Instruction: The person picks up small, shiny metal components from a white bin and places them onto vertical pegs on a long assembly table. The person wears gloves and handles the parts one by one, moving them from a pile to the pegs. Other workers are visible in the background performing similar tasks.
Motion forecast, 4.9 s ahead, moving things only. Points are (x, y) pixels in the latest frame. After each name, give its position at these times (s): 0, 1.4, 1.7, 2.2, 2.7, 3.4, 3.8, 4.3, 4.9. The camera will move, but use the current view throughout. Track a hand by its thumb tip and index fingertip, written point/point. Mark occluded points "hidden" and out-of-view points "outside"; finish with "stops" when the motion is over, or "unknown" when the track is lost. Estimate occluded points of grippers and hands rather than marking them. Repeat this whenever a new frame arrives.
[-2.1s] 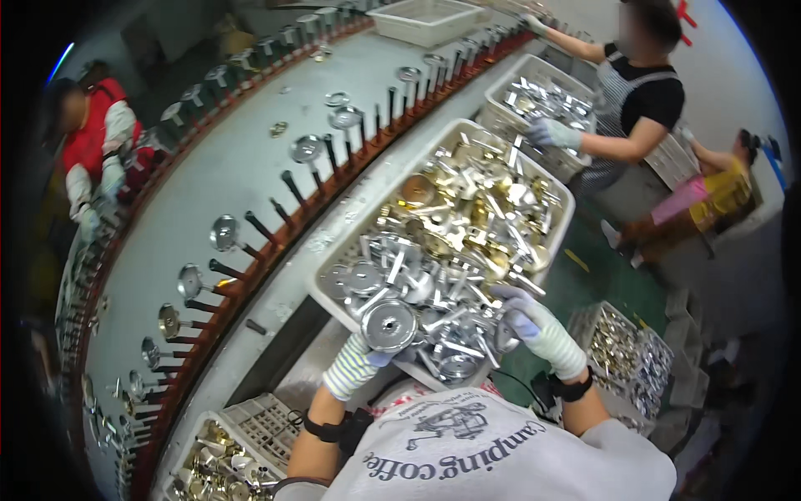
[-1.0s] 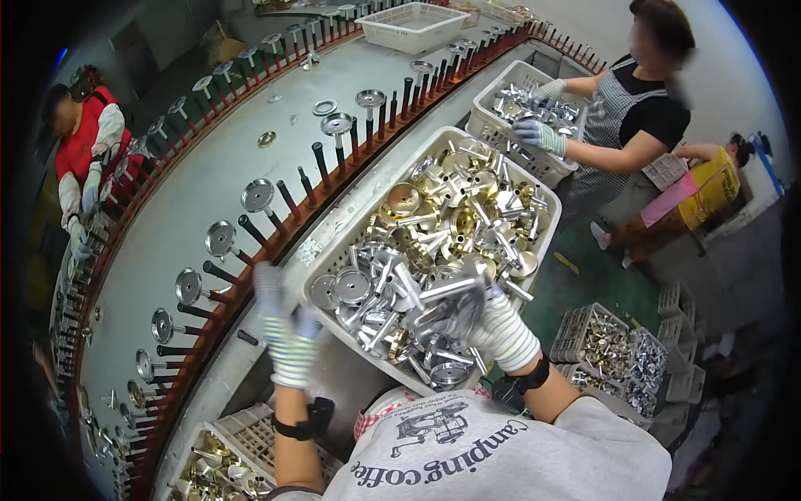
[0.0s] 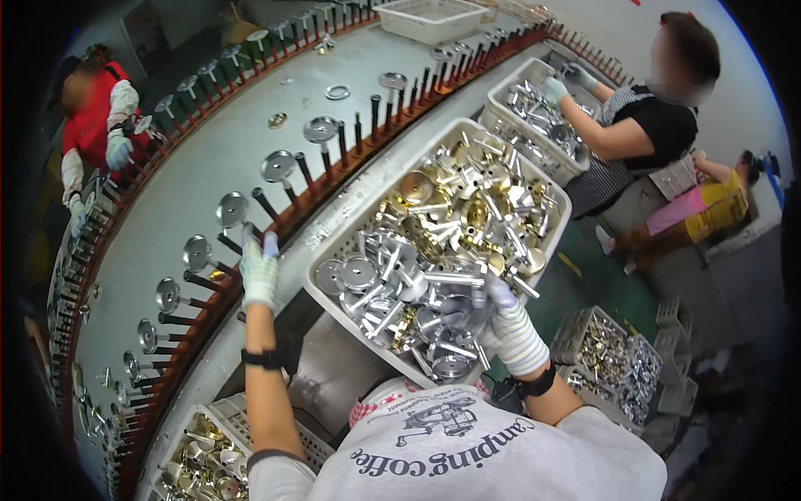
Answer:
silver stemmed metal disc: (461, 313) (392, 153) (324, 112) (341, 100) stops
silver stemmed metal disc: hidden hidden hidden (514, 123) (516, 103) (389, 83) (372, 81) stops
silver stemmed metal disc: hidden hidden hidden hidden hidden hidden (553, 76) (509, 62) (410, 62)
gold stemmed metal disc: hidden hidden hidden hidden hidden (479, 148) (479, 148) (494, 130) (510, 111)
left hand: (273, 236)/(257, 224) (385, 186)/(387, 182) (320, 138)/(312, 136) (331, 153)/(320, 156) (520, 134)/(519, 143) (410, 82)/(400, 77) (387, 104)/(369, 101) (501, 82)/(488, 84) (411, 75)/(399, 79)
right hand: (493, 273)/(453, 278) (474, 251)/(456, 236) (486, 207)/(472, 191) (531, 127)/(510, 127) (526, 130)/(521, 111) (551, 105)/(543, 105) (546, 100)/(536, 100) (533, 106)/(524, 94) (538, 104)/(529, 95)

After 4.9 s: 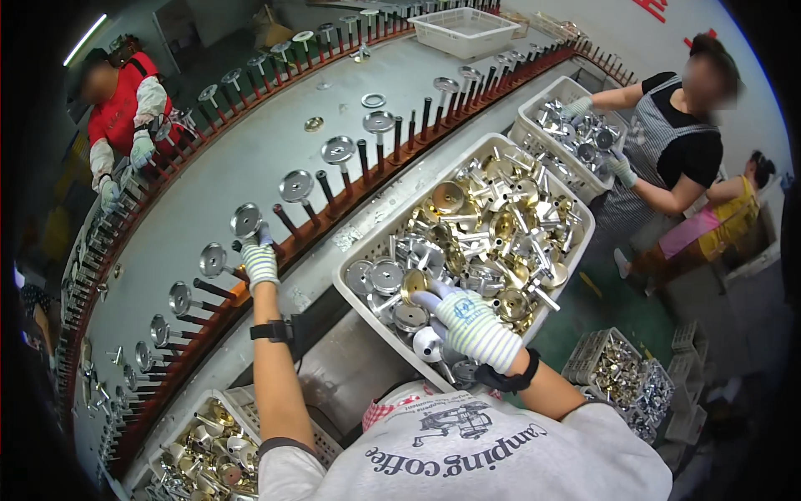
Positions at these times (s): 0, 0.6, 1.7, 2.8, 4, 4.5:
silver stemmed metal disc: (245, 220) (302, 171) (302, 171) (302, 171) hidden hidden
gold stemmed metal disc: (416, 286) (468, 241) (432, 75) stops
silver stemmed metal disc: hidden hidden (584, 150) (517, 101) (524, 36) (524, 36)
left hand: (261, 229)/(254, 230) (468, 268)/(462, 243) (470, 136)/(446, 119) (514, 124)/(516, 124) (530, 81)/(516, 71) (599, 89)/(605, 82)
right hand: (439, 318)/(422, 298) (513, 237)/(493, 227) (575, 155)/(563, 149) (561, 145)/(547, 134) (617, 84)/(603, 85) (613, 89)/(603, 91)

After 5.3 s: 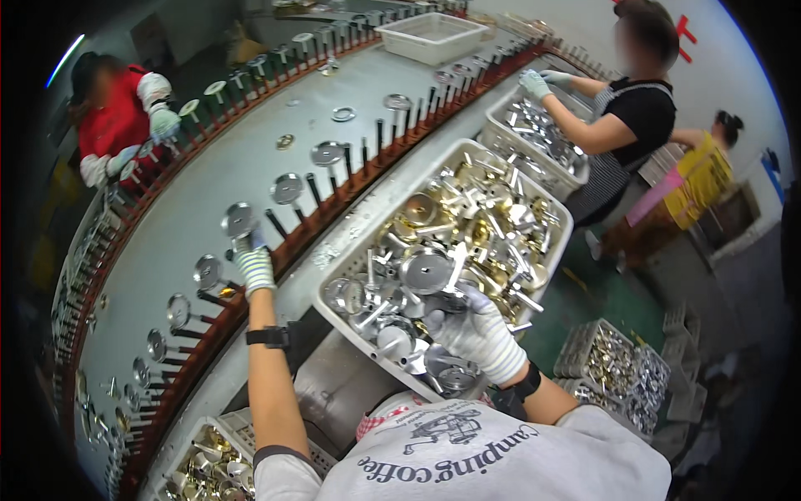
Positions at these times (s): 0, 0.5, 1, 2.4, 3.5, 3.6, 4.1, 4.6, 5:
silver stemmed metal disc: (427, 273) (449, 226) (464, 199) (372, 93) stops
silver stemmed metal disc: hidden hidden hidden (465, 129) (421, 67) stops
silver stemmed metal disc: hidden hidden hidden hidden (547, 67) (549, 61) (554, 58) (520, 67) (476, 45)
left hand: (257, 231)/(250, 229) (247, 237)/(245, 239) (467, 247)/(458, 226) (449, 158)/(442, 147) (497, 145)/(489, 141) (496, 136)/(491, 135) (509, 128)/(503, 126) (488, 123)/(486, 120) (444, 81)/(437, 86)
right hand: (469, 287)/(444, 283) (478, 248)/(461, 251) (485, 223)/(467, 232) (506, 142)/(487, 155) (541, 113)/(525, 111) (534, 117)/(527, 104) (538, 130)/(526, 115) (529, 119)/(526, 114) (542, 85)/(540, 85)

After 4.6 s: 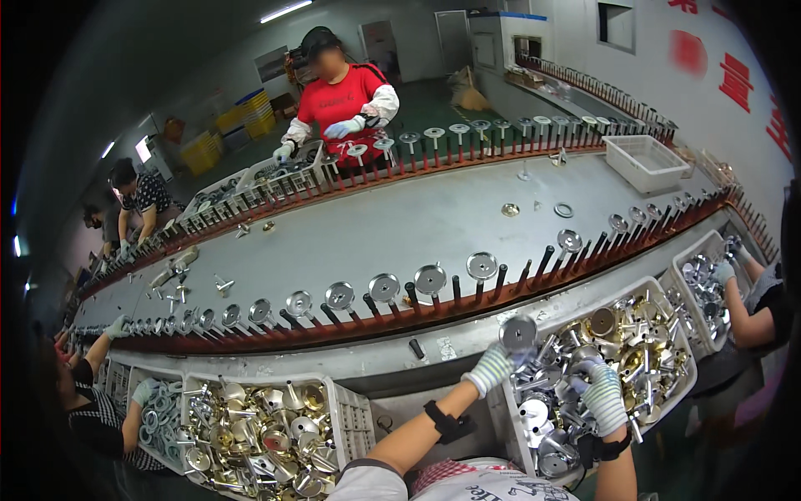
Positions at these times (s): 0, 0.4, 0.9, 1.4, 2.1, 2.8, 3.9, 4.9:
silver stemmed metal disc: (518, 333) (526, 235) (529, 213) (568, 165) (568, 165) (568, 165) (568, 165) hidden
silver stemmed metal disc: hidden hidden (649, 294) (669, 256) (696, 201) (499, 184) (568, 148) (568, 148)
pale gold stemmed metal disc: hidden hidden hidden hidden hidden (674, 230) (637, 149) (641, 134)
left hand: (523, 355)/(529, 348) (520, 260)/(511, 262) (510, 247)/(505, 243) (634, 296)/(628, 274) (657, 238)/(658, 237) (503, 194)/(492, 191) (625, 174)/(619, 167) (663, 199)/(661, 201)
right hand: (576, 382)/(579, 372) (634, 334)/(633, 331) (632, 322)/(622, 325) (646, 288)/(640, 296) (676, 251)/(665, 257) (669, 244)/(657, 247) (691, 228)/(681, 223) (681, 205)/(674, 200)

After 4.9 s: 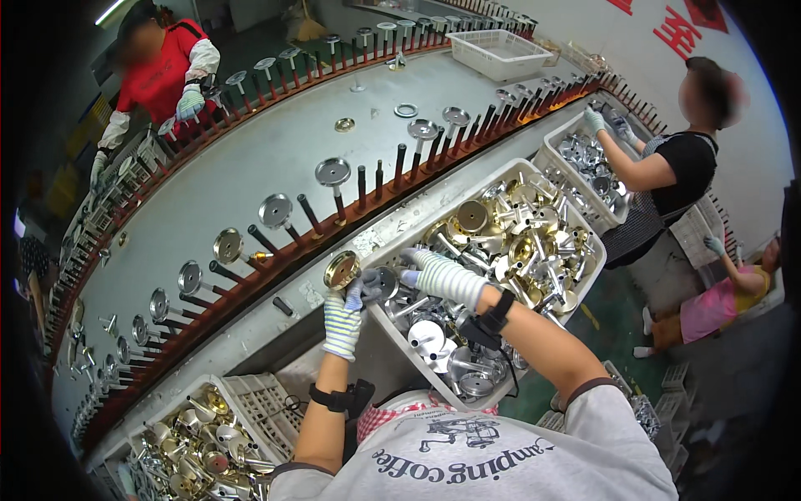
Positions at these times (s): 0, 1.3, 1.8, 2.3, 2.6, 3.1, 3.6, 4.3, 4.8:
gold stemmed metal disc: (342, 271) (400, 121) (400, 121) (400, 121) (400, 121) (400, 121) (400, 121) (400, 121) hidden
silver stemmed metal disc: hidden (550, 166) (506, 160) (505, 114) (468, 98) (524, 71) stops
silver stemmed metal disc: hidden hidden hidden hidden (594, 146) (627, 97) (591, 105) (526, 74) (583, 55)
silver stemmed metal disc: hidden hidden hidden hidden hidden hidden hidden (634, 121) (657, 100)
left hand: (356, 277)/(362, 271) (500, 228)/(488, 195) (486, 195)/(483, 190) (487, 136)/(485, 137) (455, 118)/(445, 121) (594, 137)/(584, 134) (566, 127)/(561, 128) (512, 99)/(506, 100) (604, 115)/(596, 103)
right hand: (401, 276)/(401, 255) (530, 185)/(512, 196) (516, 220)/(502, 200) (537, 204)/(528, 194) (563, 178)/(557, 173) (603, 131)/(592, 141) (605, 188)/(588, 173) (631, 132)/(621, 132) (656, 117)/(641, 114)

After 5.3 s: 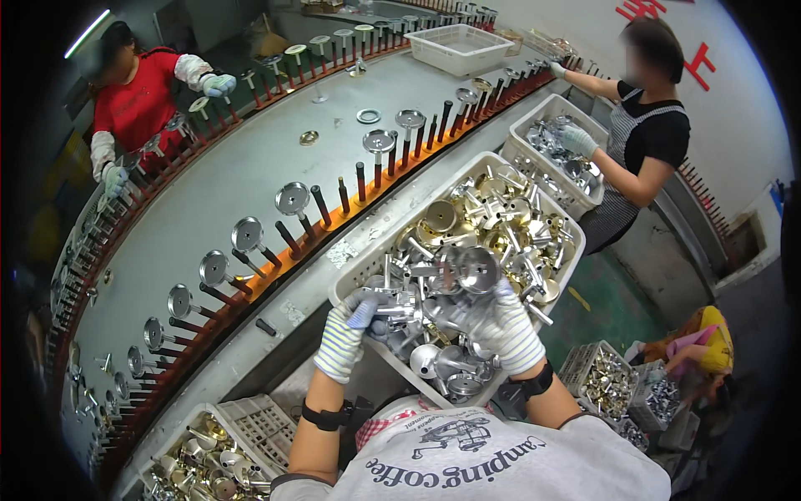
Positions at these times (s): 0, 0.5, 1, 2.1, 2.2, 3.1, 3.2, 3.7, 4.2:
silver stemmed metal disc: (365, 308) (306, 165) (299, 179) (238, 226) stops
silver stemmed metal disc: (476, 269) (542, 217) (565, 172) (584, 140) (581, 139) (460, 22) stops
silver stemmed metal disc: (448, 271) (519, 220) (547, 175) (587, 120) (589, 114) (608, 83) (612, 73) (650, 31) outside
left hand: (375, 301)/(381, 293) (321, 192)/(325, 177) (326, 176)/(320, 175) (427, 179)/(399, 161) (512, 181)/(494, 150) (462, 104)/(437, 95) (526, 123)/(504, 97) (587, 87)/(566, 67) (587, 49)/(561, 35)
right hand: (506, 276)/(474, 257) (544, 233)/(520, 227) (564, 198)/(537, 194) (593, 156)/(560, 156) (592, 153)/(559, 155) (580, 116)/(567, 110) (580, 107)/(566, 99) (630, 41)/(602, 20) (672, 56)/(643, 30)

